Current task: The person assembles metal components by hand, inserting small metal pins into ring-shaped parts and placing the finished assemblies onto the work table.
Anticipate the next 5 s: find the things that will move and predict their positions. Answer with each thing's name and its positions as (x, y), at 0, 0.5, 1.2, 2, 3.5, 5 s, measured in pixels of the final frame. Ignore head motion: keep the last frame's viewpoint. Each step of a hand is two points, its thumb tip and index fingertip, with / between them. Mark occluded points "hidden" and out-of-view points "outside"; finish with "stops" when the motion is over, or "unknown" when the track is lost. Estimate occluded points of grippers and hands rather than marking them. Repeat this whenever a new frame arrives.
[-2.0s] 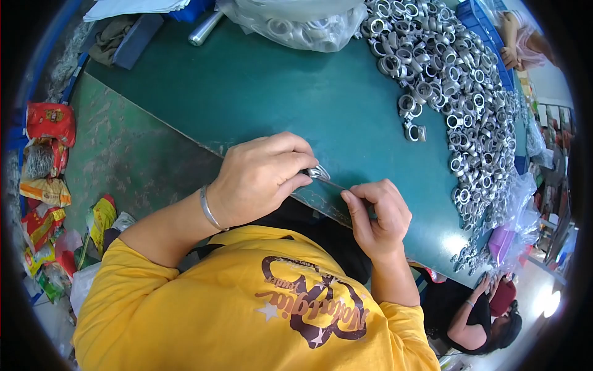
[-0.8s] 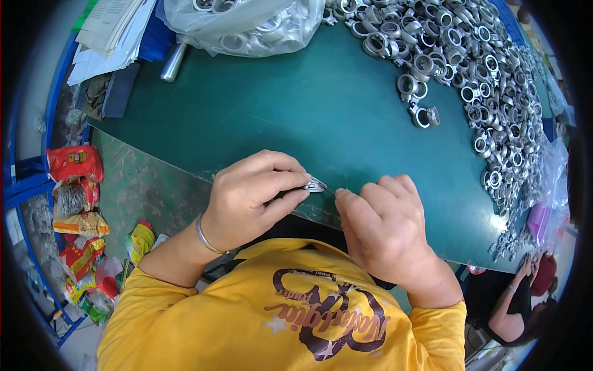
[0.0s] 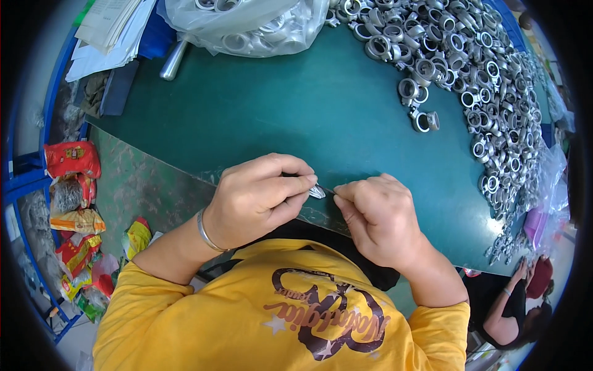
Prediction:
thin metal file tool: (328, 190) (338, 197) (336, 198) (326, 192) (340, 197) (339, 198)
left hand: (304, 188)/(307, 180) (307, 195)/(311, 187) (306, 196)/(310, 189) (308, 197)/(311, 190) (311, 200)/(313, 192) (309, 201)/(310, 195)
right hand: (342, 198)/(348, 202) (352, 207)/(362, 211) (350, 207)/(353, 209) (351, 213)/(358, 217) (364, 210)/(370, 216) (363, 209)/(360, 204)

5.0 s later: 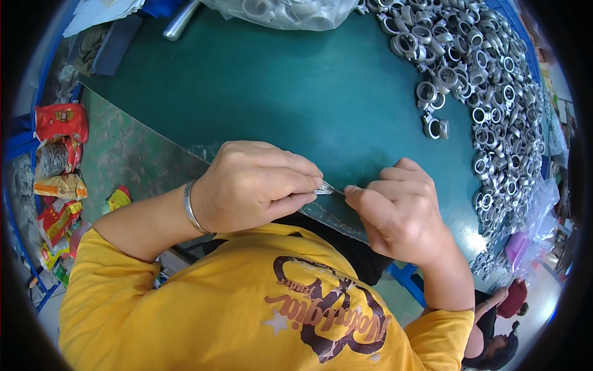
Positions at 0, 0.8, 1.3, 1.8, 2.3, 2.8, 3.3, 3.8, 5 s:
thin metal file tool: (338, 191) (330, 184) (335, 195) (330, 197) (332, 196) (333, 196) (400, 148) (418, 127) (335, 161)
curved slotted metal piece: (323, 188) (324, 189) (325, 188) (324, 188) (327, 187) (326, 188) (323, 187) (342, 124) (318, 158)
left hand: (306, 190)/(309, 185) (306, 189)/(308, 184) (304, 194)/(308, 188) (304, 192)/(309, 185) (308, 193)/(311, 187) (305, 193)/(311, 188) (311, 187)/(318, 179) (343, 111)/(347, 110) (311, 168)/(318, 151)
right hand: (361, 206)/(360, 200) (352, 198)/(350, 192) (360, 210)/(355, 199) (352, 211)/(349, 203) (350, 206)/(347, 196) (357, 214)/(349, 202) (405, 159)/(409, 163) (421, 141)/(425, 146) (359, 172)/(355, 166)

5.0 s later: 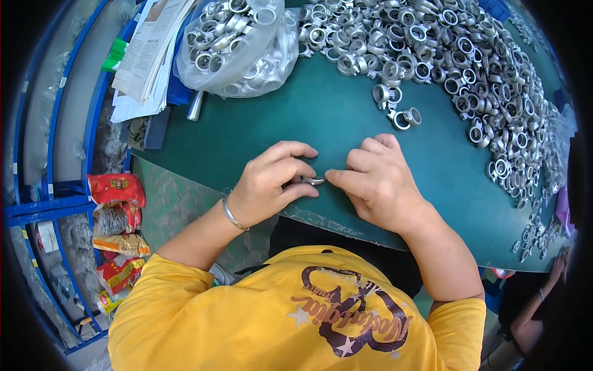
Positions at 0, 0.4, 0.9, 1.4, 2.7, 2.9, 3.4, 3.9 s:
thin metal file tool: (322, 178) (318, 192) (327, 195) (334, 197) (338, 196) (337, 187) (335, 162) (399, 139)
curved slotted metal piece: (312, 180) (315, 193) (313, 199) (320, 193) (327, 195) (325, 194) (317, 187) (386, 167)
left hand: (311, 189)/(309, 174) (309, 199)/(307, 192) (311, 208)/(307, 190) (320, 202)/(313, 187) (317, 199)/(320, 190) (317, 198)/(320, 189) (310, 190)/(309, 173) (304, 180)/(309, 170)
right hand: (347, 182)/(339, 178) (345, 198)/(336, 195) (347, 202)/(345, 201) (352, 204)/(360, 204) (359, 203)/(364, 204) (350, 198)/(356, 201) (347, 195)/(337, 178) (395, 165)/(389, 165)

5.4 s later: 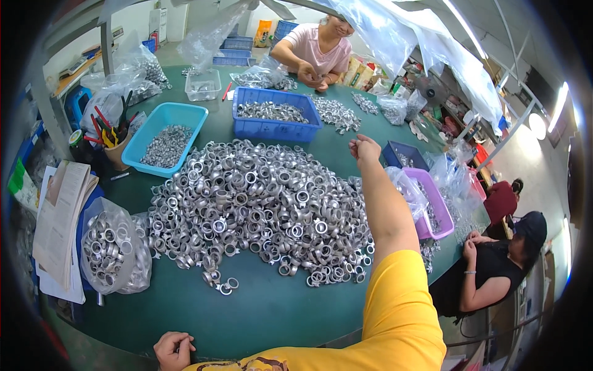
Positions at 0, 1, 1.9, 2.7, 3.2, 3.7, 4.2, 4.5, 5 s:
left hand: (184, 339)/(187, 336) (187, 336)/(189, 335) (242, 319)/(240, 302) (242, 319)/(245, 307) (240, 316)/(242, 309) (240, 316)/(243, 306) (252, 323)/(253, 309) stops
right hand: (356, 140)/(357, 134) (289, 141)/(296, 140) (261, 319)/(262, 312) (261, 320)/(260, 312) (256, 320)/(256, 312) (255, 320)/(257, 313) (270, 316)/(265, 308) (276, 314)/(275, 311) (268, 319)/(268, 317)

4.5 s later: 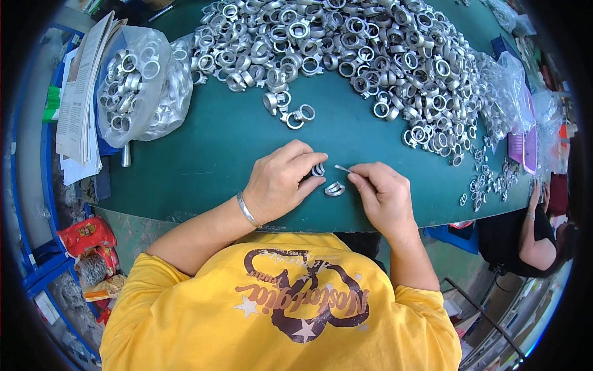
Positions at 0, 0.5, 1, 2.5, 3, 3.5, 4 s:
thin metal file tool: (343, 169) (329, 172) (326, 172) (327, 166) (323, 165) stops
right hand: (354, 173)/(354, 168) (341, 178)/(342, 175) (336, 176)/(341, 178) (338, 168)/(341, 169) (333, 167)/(336, 168) stops

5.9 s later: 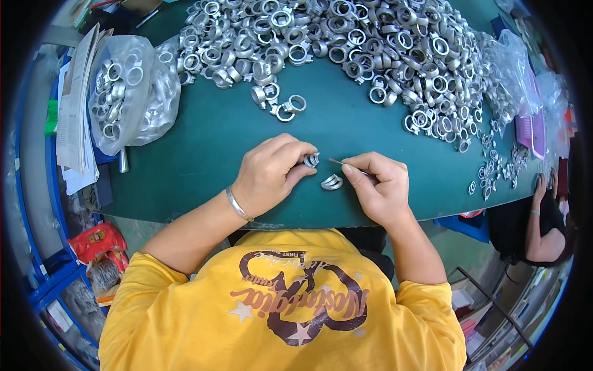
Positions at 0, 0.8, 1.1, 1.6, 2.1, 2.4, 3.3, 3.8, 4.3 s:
thin metal file tool: (337, 162) (343, 186) (342, 194) (340, 196) (336, 198) (337, 197) (338, 191) stops
curved slotted metal piece: (311, 160) (315, 148) stops
curved slotted metal piece: (332, 183) (335, 182) (336, 191) (329, 193) (329, 195) (331, 194) (330, 192) (330, 193) hidden
left hand: (310, 169)/(313, 151) (322, 190)/(323, 182) (328, 201)/(332, 193) (327, 201)/(338, 183) stops
right hand: (346, 167)/(347, 165) (352, 191)/(355, 193) (351, 199)/(353, 199) (351, 200)/(355, 202) (347, 202)/(354, 206) (348, 201)/(355, 205) (349, 192)/(356, 197) (350, 192)/(358, 197) (353, 194)/(360, 200)

